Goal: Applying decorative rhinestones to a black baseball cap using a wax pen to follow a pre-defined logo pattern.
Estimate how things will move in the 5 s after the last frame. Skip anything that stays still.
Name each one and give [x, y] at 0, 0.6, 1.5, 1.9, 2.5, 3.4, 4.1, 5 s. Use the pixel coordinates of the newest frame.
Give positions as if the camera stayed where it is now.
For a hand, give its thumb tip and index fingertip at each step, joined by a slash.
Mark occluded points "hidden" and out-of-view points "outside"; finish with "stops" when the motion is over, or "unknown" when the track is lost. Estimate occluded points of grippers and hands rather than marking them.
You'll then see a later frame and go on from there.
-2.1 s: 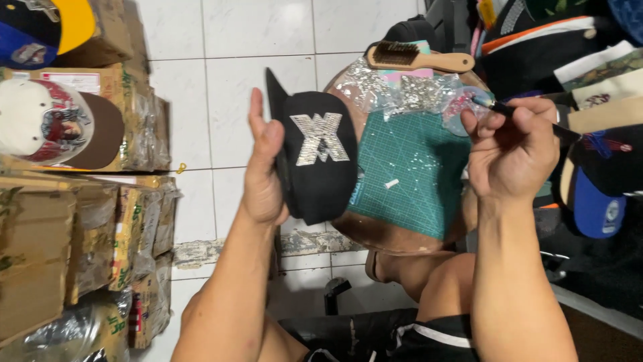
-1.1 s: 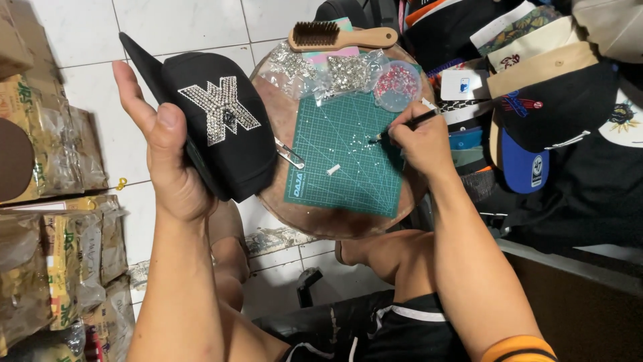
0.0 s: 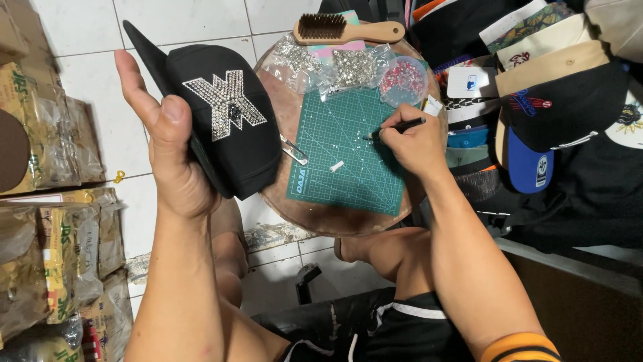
black baseball cap with rhinestone logo: [215, 117] [229, 120] [232, 120] [235, 122] [296, 144] [304, 148] [307, 149] [308, 140]
black wax pen: [398, 128] [418, 118] [406, 128] [420, 121] [402, 127] [379, 139] [383, 137] [391, 152]
left hand: [174, 104]/[122, 51] [181, 105]/[142, 57] [193, 106]/[146, 56] [198, 106]/[150, 55] [270, 117]/[227, 73] [279, 119]/[239, 78] [276, 120]/[241, 81] [268, 127]/[245, 69]
right hand: [387, 132]/[385, 133] [401, 121]/[403, 120] [395, 133]/[397, 138] [405, 125]/[407, 127] [386, 133]/[390, 127] [354, 138]/[356, 136] [358, 136]/[361, 134] [362, 155]/[373, 150]

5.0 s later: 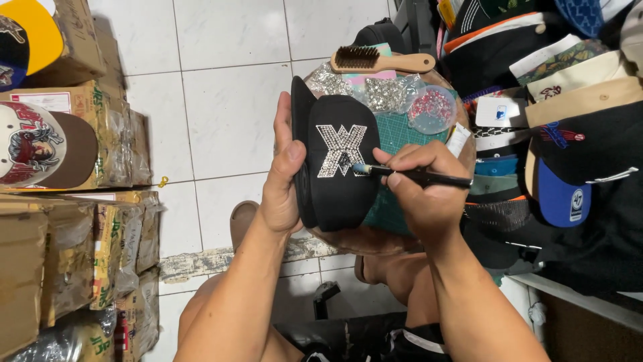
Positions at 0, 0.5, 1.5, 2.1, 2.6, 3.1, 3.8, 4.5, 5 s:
black baseball cap with rhinestone logo: [337, 159] [334, 159] [253, 136] [239, 131] [244, 131] [250, 132] [255, 134] [263, 136] [262, 134]
black wax pen: [414, 175] [400, 179] [507, 147] [427, 151] [453, 145] [435, 164] [419, 164] [425, 146] [401, 153]
left hand: [303, 146]/[286, 94] [302, 144]/[282, 96] [183, 129]/[218, 86] [163, 122]/[201, 82] [168, 124]/[200, 81] [181, 124]/[215, 78] [190, 124]/[230, 83] [201, 124]/[242, 84] [201, 124]/[241, 84]
right hand: [387, 175]/[397, 172] [375, 176]/[383, 171] [500, 139]/[481, 136] [416, 146]/[412, 152] [435, 141]/[434, 148] [419, 171]/[419, 167] [403, 171]/[403, 168] [410, 148]/[412, 146] [386, 154]/[386, 156]

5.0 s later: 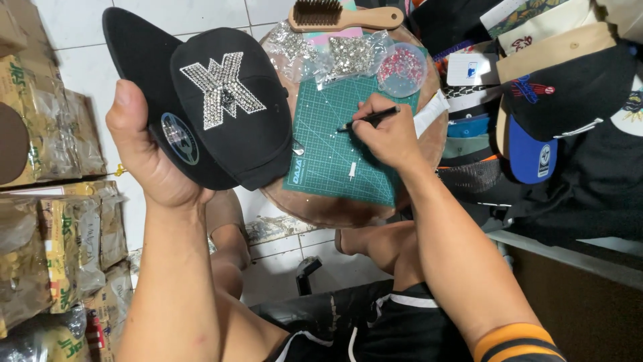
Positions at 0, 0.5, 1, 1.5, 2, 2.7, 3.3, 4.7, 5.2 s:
black baseball cap with rhinestone logo: [206, 102] [203, 103] [215, 105] [301, 132] [310, 134] [280, 124] [288, 127] [300, 127] [299, 123]
black wax pen: [372, 119] [369, 123] [396, 106] [419, 106] [418, 111] [412, 91] [427, 96] [418, 82] [407, 123]
left hand: [121, 90]/[172, 39] [119, 89]/[170, 44] [139, 89]/[148, 26] [278, 110]/[231, 61] [282, 108]/[238, 61] [236, 105]/[206, 57] [242, 104]/[215, 61] [260, 108]/[232, 58] [273, 116]/[224, 56]
right hand: [357, 121]/[356, 123] [356, 126]/[351, 126] [378, 110]/[382, 109] [410, 110]/[398, 106] [410, 112]/[404, 105] [399, 90]/[399, 90] [437, 95]/[428, 98] [430, 86]/[425, 79] [383, 126]/[386, 119]

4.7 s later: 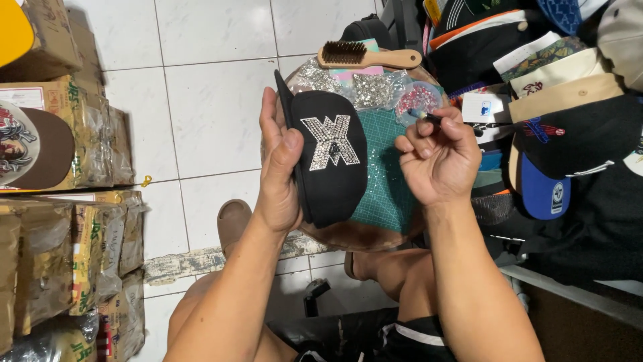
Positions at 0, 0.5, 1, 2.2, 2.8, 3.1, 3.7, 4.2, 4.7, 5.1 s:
black wax pen: [434, 119] [423, 155] [405, 162] [401, 164] [398, 165] [395, 165] [402, 162] [398, 164] [429, 150] [502, 131]
left hand: [294, 137]/[270, 91] [305, 143]/[264, 90] [307, 144]/[265, 90] [302, 148]/[262, 89] [303, 146]/[262, 88] [305, 147]/[263, 88] [301, 140]/[271, 91] [301, 140]/[270, 91] [289, 134]/[273, 94] [278, 129]/[271, 89]
right hand: [446, 123]/[441, 116] [401, 157]/[404, 151] [384, 161]/[387, 159] [377, 162]/[381, 162] [373, 162]/[378, 161] [371, 161]/[375, 163] [379, 158]/[382, 158] [374, 161]/[376, 163] [414, 148]/[411, 149] [487, 124]/[493, 123]

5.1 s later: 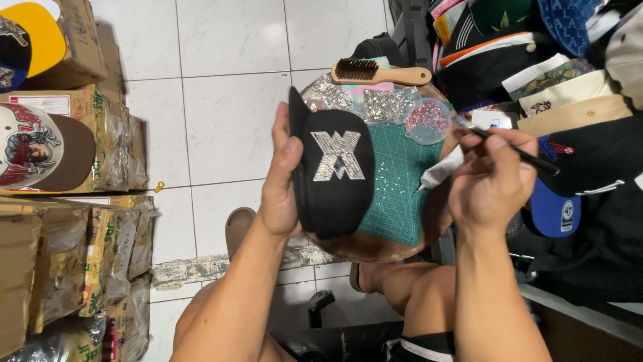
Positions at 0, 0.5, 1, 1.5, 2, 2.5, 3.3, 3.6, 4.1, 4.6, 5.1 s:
black baseball cap with rhinestone logo: [332, 169] [279, 143] [276, 142] [281, 143] [297, 148] [298, 149] [286, 148] [279, 147] [251, 140] [239, 141] [243, 140]
black wax pen: [510, 149] [443, 150] [419, 160] [435, 152] [452, 148] [436, 155] [426, 152] [445, 139] [402, 152] [392, 154] [461, 141]
left hand: [293, 142]/[286, 104] [227, 138]/[220, 84] [226, 136]/[220, 80] [231, 136]/[226, 82] [259, 141]/[240, 86] [258, 140]/[240, 87] [244, 139]/[226, 90] [228, 141]/[213, 92] [192, 134]/[192, 84] [181, 137]/[181, 83] [185, 135]/[183, 78]
right hand: [495, 142]/[501, 140] [421, 154]/[422, 147] [406, 166]/[402, 161] [419, 152]/[417, 149] [440, 147]/[435, 138] [420, 186]/[431, 142] [405, 175]/[424, 132] [432, 156]/[445, 116] [377, 150]/[384, 138] [387, 157]/[372, 138] [423, 143]/[444, 128]

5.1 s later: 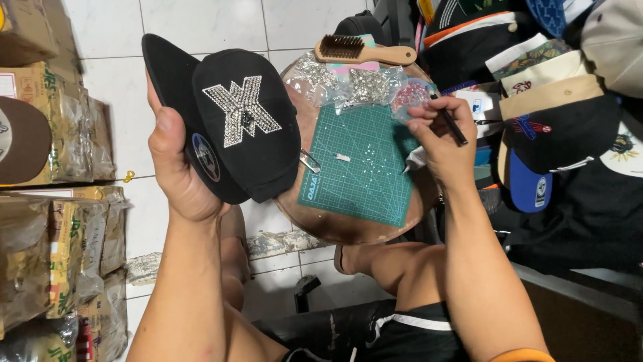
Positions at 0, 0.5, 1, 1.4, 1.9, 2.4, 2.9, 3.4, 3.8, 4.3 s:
black baseball cap with rhinestone logo: [229, 120] [246, 120] [247, 119] [243, 120] [248, 120] [239, 118] stops
black wax pen: [449, 121] [397, 155] [385, 151] [421, 148] [447, 162] [415, 170] [385, 167] [411, 161] [406, 171] [394, 167]
left hand: [165, 113]/[157, 49] [183, 113]/[183, 53] [187, 111]/[184, 51] [184, 112]/[181, 50] [192, 113]/[186, 48] [183, 114]/[173, 46] [178, 113]/[166, 46] [180, 114]/[165, 48] [181, 113]/[167, 48] [182, 117]/[169, 51]
right hand: [412, 123]/[433, 107] [394, 170]/[381, 148] [385, 167]/[372, 145] [403, 150]/[404, 137] [429, 155]/[426, 149] [410, 169]/[400, 160] [385, 178]/[372, 156] [399, 153]/[392, 144] [398, 165]/[393, 164] [384, 164]/[383, 168]

